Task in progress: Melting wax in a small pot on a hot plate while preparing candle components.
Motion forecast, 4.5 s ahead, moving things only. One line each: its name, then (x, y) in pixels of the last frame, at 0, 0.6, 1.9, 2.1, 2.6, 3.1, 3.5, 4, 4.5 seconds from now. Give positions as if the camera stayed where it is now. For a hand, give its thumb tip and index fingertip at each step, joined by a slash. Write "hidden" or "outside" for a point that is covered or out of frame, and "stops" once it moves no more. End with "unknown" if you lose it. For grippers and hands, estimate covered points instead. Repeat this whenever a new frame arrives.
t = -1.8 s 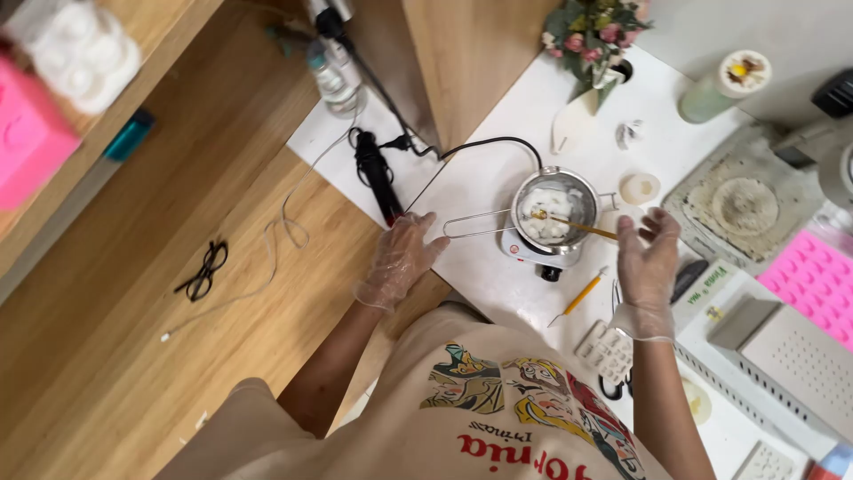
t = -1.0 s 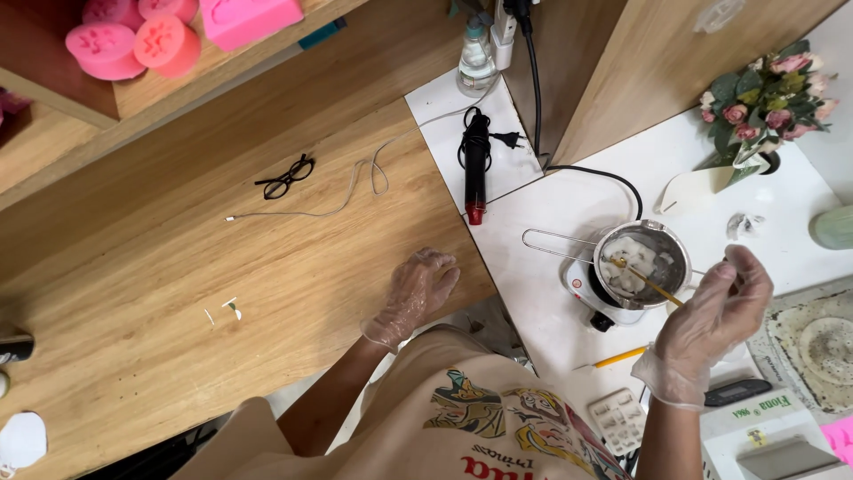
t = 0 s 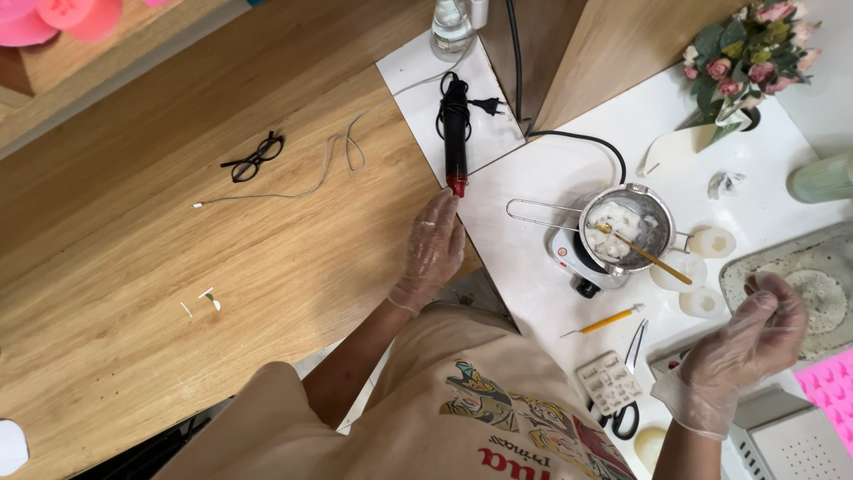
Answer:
left hand: (460, 224)/(453, 193) (509, 240)/(504, 208) (496, 227)/(510, 217) (508, 227)/(510, 221) (505, 214)/(506, 217) (702, 284)/(709, 300) outside outside outside
right hand: (763, 299)/(758, 285) (799, 358)/(784, 342) (731, 328)/(734, 321) (729, 329)/(731, 322) (725, 326)/(727, 319) (796, 352)/(797, 338) outside outside outside

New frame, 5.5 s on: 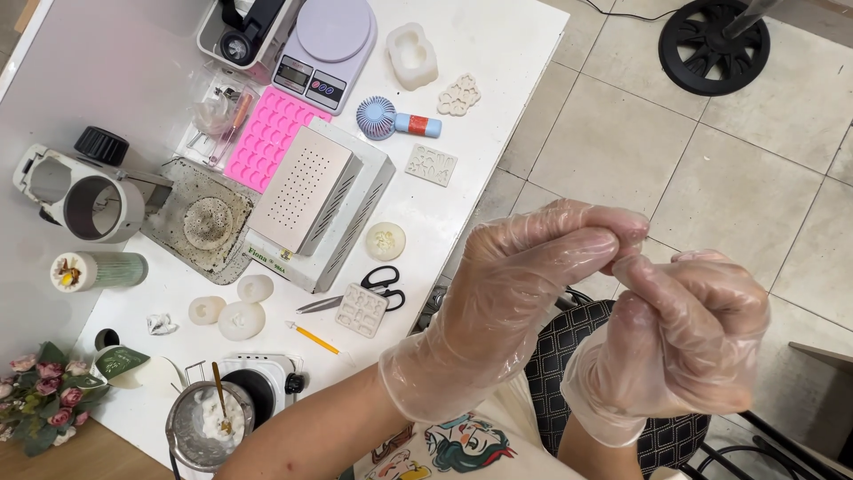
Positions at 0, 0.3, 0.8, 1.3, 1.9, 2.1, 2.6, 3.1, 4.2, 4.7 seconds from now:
gold metal spoon: (220, 396) (220, 396) (220, 396) (220, 396) (220, 396) (220, 396) (220, 396) (218, 401) (210, 416) (227, 415)
small steel melting pot with wire handle: (209, 425) (209, 425) (209, 425) (209, 425) (209, 425) (209, 425) (209, 425) (209, 425) (237, 414) (238, 413)
left hand: (588, 241)/(619, 245) (592, 240)/(618, 242) (645, 238)/(660, 225) (634, 219)/(651, 215) (390, 306)/(404, 295) (280, 384)/(299, 366) outside outside (272, 474)/(247, 478) (272, 467)/(246, 476)
right hand: (622, 279)/(656, 271) (606, 275)/(642, 264) (684, 290)/(702, 304) (662, 243)/(810, 202) (485, 171)/(499, 151) (363, 181)/(367, 163) (226, 358)/(217, 323) (205, 396)/(211, 397) (208, 409)/(209, 408) (220, 410)/(229, 409)

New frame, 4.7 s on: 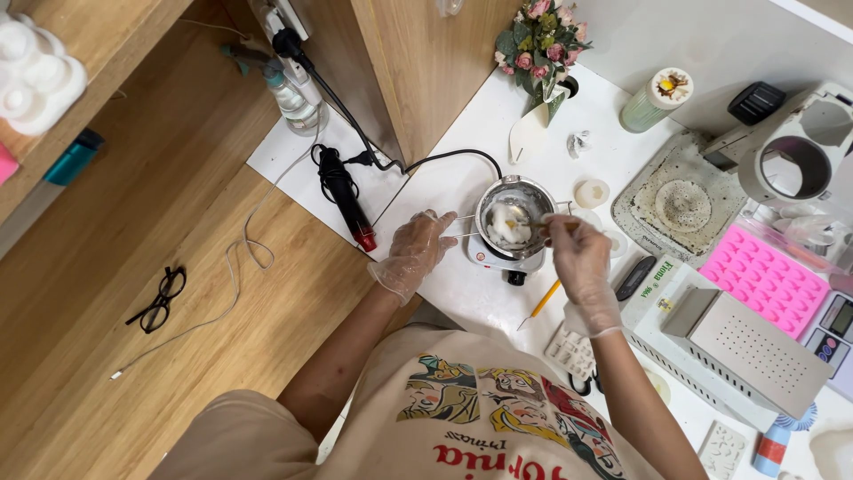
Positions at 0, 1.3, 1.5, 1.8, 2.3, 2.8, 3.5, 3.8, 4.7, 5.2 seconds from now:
gold metal spoon: (536, 224) (553, 223) (538, 236) (523, 233) (541, 219) (549, 221) (558, 215) (556, 221) (521, 250) (546, 232)
right hand: (549, 225)/(540, 226) (573, 228)/(567, 227) (554, 244)/(548, 238) (534, 241)/(528, 235) (545, 231)/(539, 227) (580, 218)/(572, 221) (573, 217)/(567, 216) (568, 216)/(564, 219) (531, 255)/(526, 249) (557, 239)/(551, 230)

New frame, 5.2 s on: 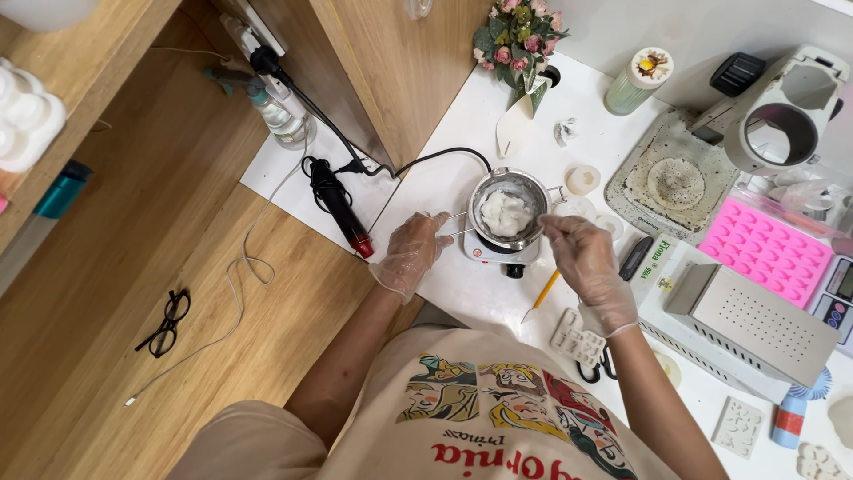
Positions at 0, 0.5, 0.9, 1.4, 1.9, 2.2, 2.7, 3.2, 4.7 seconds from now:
gold metal spoon: (538, 221) (549, 199) (524, 198) (548, 206) (533, 195) (535, 218) (527, 199) (529, 209) (567, 206)
small steel melting pot with wire handle: (508, 209) (508, 209) (506, 211) (509, 211) (506, 212) (508, 213) (508, 213) (509, 213) (525, 211)
left hand: (450, 241)/(444, 217) (449, 241)/(443, 218) (449, 242)/(443, 219) (450, 241)/(444, 219) (449, 243)/(444, 219) (449, 243)/(444, 218) (449, 243)/(445, 219) (450, 242)/(445, 218) (481, 210)/(459, 183)
right hand: (550, 228)/(544, 219) (569, 205)/(561, 204) (543, 196)/(534, 197) (563, 213)/(558, 209) (542, 197)/(538, 201) (537, 215)/(538, 225) (530, 197)/(527, 197) (529, 213)/(530, 222) (805, 236)/(818, 213)

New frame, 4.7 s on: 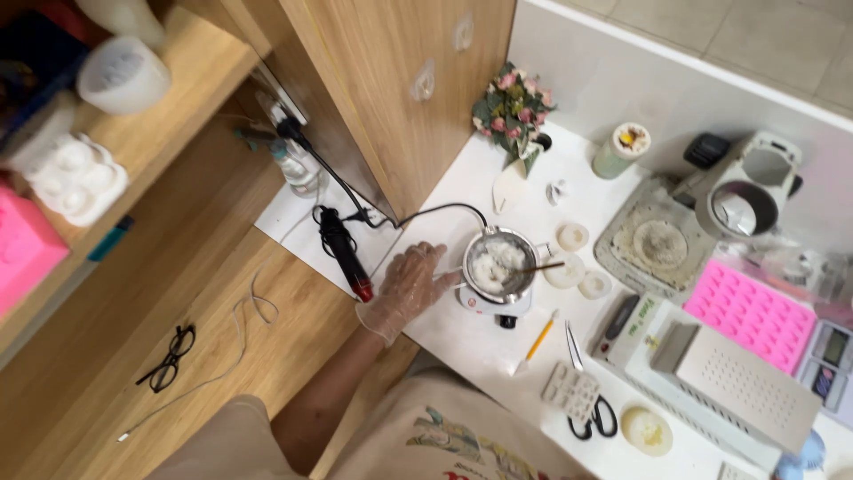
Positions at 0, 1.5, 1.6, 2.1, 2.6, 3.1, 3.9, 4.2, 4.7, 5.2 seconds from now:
gold metal spoon: (538, 268) (538, 268) (538, 268) (538, 268) (521, 278) (518, 294) (536, 302) (552, 287) (550, 282) (531, 286)
small steel melting pot with wire handle: (500, 264) (500, 264) (500, 264) (500, 264) (500, 264) (509, 285) (506, 297) (501, 300) stops
left hand: (459, 275)/(440, 248) outside/(408, 471) (420, 479)/(404, 445) (398, 368)/(364, 344) (396, 364)/(361, 342) (397, 365)/(362, 343) (398, 370)/(362, 347) (400, 353)/(362, 321) (437, 323)/(440, 290) (430, 323)/(438, 294)
right hand: (737, 322)/(750, 301) outside outside (569, 370)/(593, 336) (525, 295)/(521, 291) (521, 309)/(516, 302) (539, 314)/(534, 310) (549, 309)/(547, 303) (541, 300)/(540, 293) (522, 305)/(519, 296)

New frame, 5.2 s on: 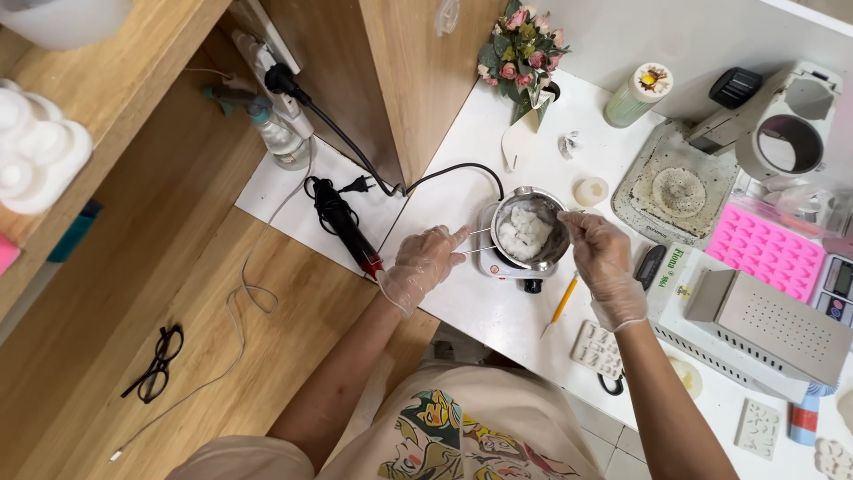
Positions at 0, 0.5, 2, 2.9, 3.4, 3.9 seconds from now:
gold metal spoon: (556, 216) (547, 221) (553, 234) (548, 252) (558, 228) (538, 230)
small steel melting pot with wire handle: (530, 228) (528, 231) (517, 242) (525, 231) stops
right hand: (567, 226)/(562, 217) (561, 235)/(552, 222) (558, 236)/(560, 240) (578, 234)/(567, 236) (586, 223)/(576, 225) (547, 235)/(544, 234)

